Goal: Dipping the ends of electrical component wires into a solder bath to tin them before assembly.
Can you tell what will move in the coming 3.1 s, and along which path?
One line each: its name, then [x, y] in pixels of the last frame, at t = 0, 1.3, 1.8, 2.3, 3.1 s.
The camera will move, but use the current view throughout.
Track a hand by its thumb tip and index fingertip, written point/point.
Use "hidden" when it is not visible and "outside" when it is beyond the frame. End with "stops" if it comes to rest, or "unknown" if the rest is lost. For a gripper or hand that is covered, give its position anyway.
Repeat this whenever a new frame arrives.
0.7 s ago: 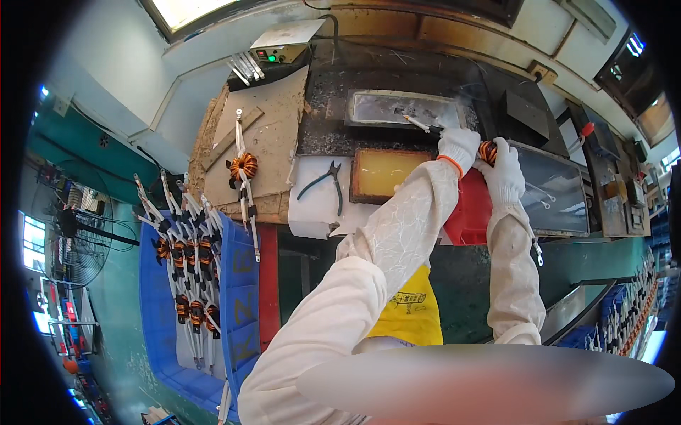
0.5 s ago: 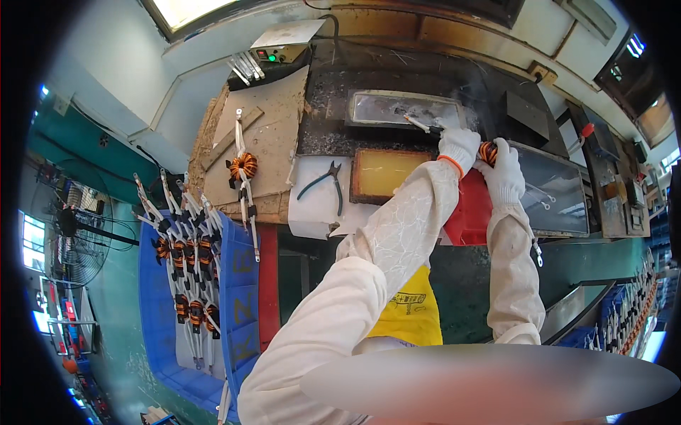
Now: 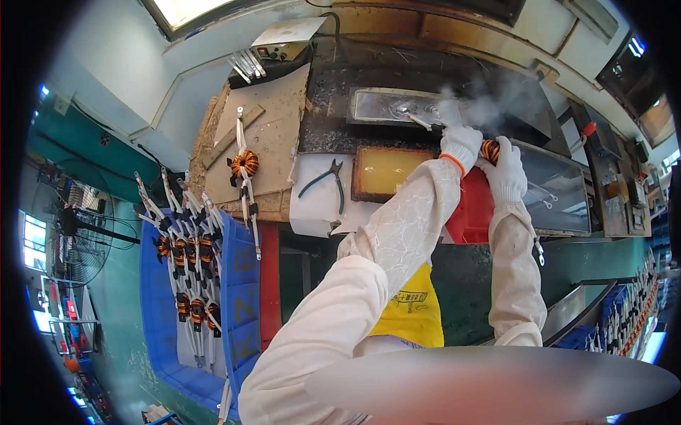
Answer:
copper toroidal coil with white leads: [490, 150] [488, 150] [489, 150] [492, 159] [519, 197]
left hand: [471, 146]/[469, 142] [470, 146]/[468, 141] [470, 145]/[468, 141] [473, 155]/[473, 147] [510, 169]/[512, 164]

